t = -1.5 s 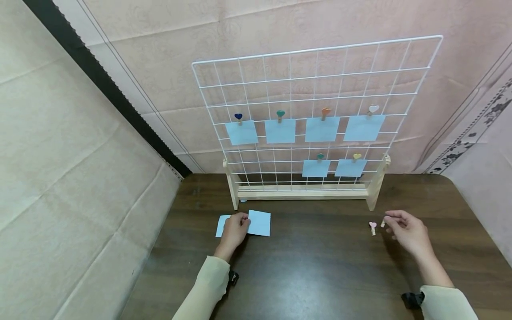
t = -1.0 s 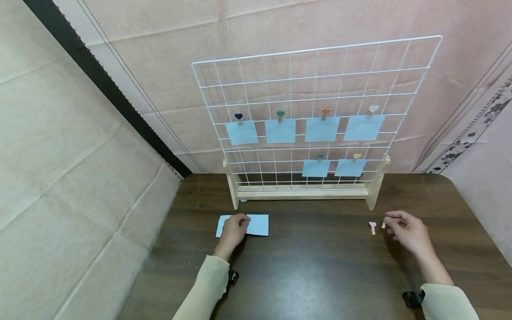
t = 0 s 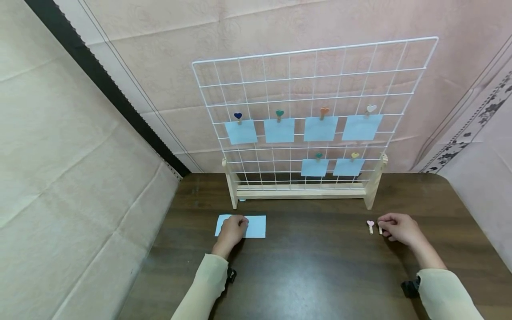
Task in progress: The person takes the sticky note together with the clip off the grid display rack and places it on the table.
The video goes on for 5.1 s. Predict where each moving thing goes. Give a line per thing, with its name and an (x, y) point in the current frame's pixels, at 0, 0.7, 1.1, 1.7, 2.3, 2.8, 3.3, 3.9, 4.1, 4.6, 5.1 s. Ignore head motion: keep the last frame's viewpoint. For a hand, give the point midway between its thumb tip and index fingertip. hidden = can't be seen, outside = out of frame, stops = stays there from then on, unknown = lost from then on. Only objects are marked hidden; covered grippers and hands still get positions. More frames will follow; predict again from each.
left hand: (246, 222) (246, 222) (247, 220) (255, 215) (257, 210) (263, 206) (267, 203) (274, 193) (277, 190) (283, 185) (288, 181)
right hand: (378, 221) (379, 220) (377, 216) (363, 207) (351, 203) (343, 192) (339, 185) (329, 177) (325, 175) (325, 165) (323, 159)

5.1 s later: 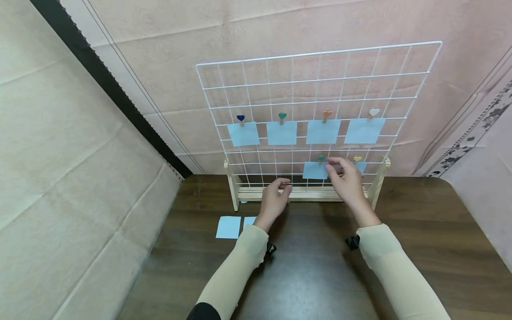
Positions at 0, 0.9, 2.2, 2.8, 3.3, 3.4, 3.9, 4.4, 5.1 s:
light blue sticky note: (316, 170) (316, 170) (316, 172) (314, 173) (309, 176) (308, 177) (305, 183) (301, 186) (298, 193)
teal heart clip: (321, 160) (320, 160) (322, 161) (321, 161) (322, 162) (323, 163) (326, 165) (329, 170) (335, 180)
left hand: (289, 183) (297, 176) (305, 173) (302, 174) (297, 177) (296, 178) (293, 185) (288, 188) (285, 194)
right hand: (325, 162) (319, 156) (318, 157) (320, 156) (321, 157) (322, 157) (327, 160) (328, 166) (336, 176)

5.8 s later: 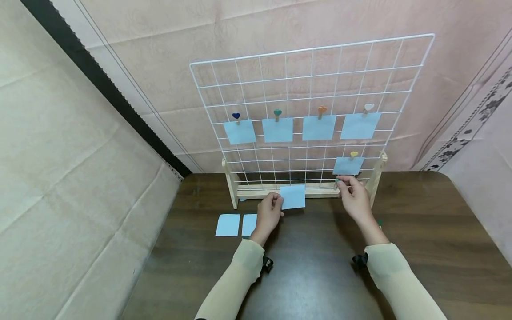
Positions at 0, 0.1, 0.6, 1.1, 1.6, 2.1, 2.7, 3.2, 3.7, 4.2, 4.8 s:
light blue sticky note: (293, 196) (293, 197) (290, 199) (290, 200) (288, 202) (291, 204) (289, 208) (286, 211) (284, 215) (283, 218) (281, 225)
teal heart clip: (336, 184) (337, 185) (338, 188) (341, 192) (341, 193) (351, 197) (361, 203) (363, 206) (371, 209) (377, 212) (383, 216)
left hand: (281, 199) (280, 199) (279, 201) (278, 201) (276, 203) (279, 205) (277, 206) (274, 209) (272, 212) (271, 215) (270, 219)
right hand: (336, 180) (337, 181) (338, 184) (341, 187) (340, 187) (351, 192) (361, 197) (361, 200) (371, 202) (377, 205) (382, 209)

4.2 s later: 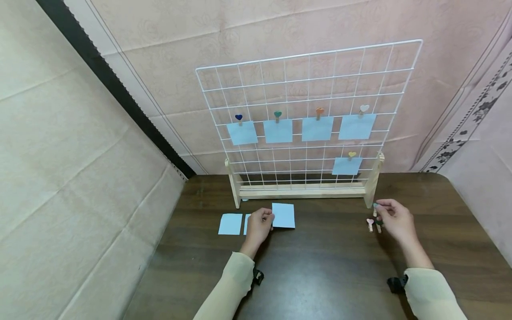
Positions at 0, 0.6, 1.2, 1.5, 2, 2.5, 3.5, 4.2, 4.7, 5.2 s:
teal heart clip: (375, 210) (381, 214) (384, 220) (384, 222) (385, 224) (386, 225) (387, 228) (387, 228) (387, 228) hidden
left hand: (272, 213) (271, 218) (272, 224) (267, 224) (273, 222) (273, 220) (283, 218) (299, 209) (305, 203) (310, 195)
right hand: (375, 204) (380, 208) (384, 215) (384, 217) (386, 219) (387, 219) (373, 203) (361, 184) (358, 176) (356, 165)

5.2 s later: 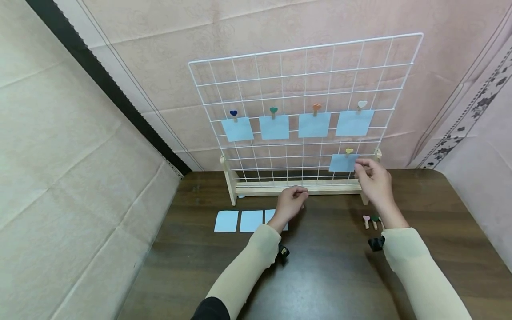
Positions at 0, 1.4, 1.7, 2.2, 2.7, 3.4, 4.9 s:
light blue sticky note: (343, 163) (343, 163) (343, 163) (343, 163) (344, 165) (343, 167) (325, 177)
yellow heart clip: (349, 153) (348, 152) (348, 152) (347, 152) (347, 153) (349, 154) (356, 163)
left hand: (306, 192) (326, 175) (327, 168) (329, 165) (332, 166) (329, 166) (311, 174)
right hand: (354, 162) (350, 148) (348, 148) (345, 148) (346, 150) (347, 149) (356, 157)

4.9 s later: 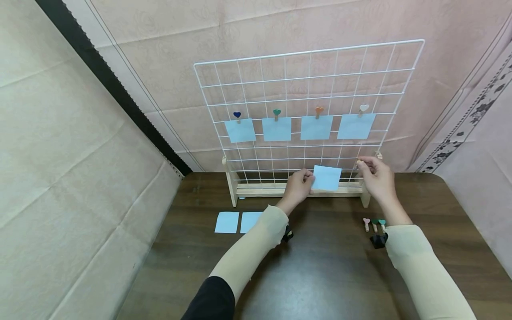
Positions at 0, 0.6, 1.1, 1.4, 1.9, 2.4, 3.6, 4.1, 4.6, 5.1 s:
light blue sticky note: (326, 179) (322, 184) (318, 191) (315, 196) (310, 202) (307, 207) (304, 218) stops
yellow heart clip: (357, 165) (360, 171) (364, 177) (367, 180) (370, 190) (375, 199) (391, 218) (391, 223) stops
left hand: (312, 176) (309, 182) (304, 190) (302, 196) (298, 202) (296, 207) (292, 212) (294, 216) (293, 223) (293, 221)
right hand: (357, 159) (360, 165) (364, 171) (368, 175) (370, 184) (375, 193) (389, 213) (390, 218) stops

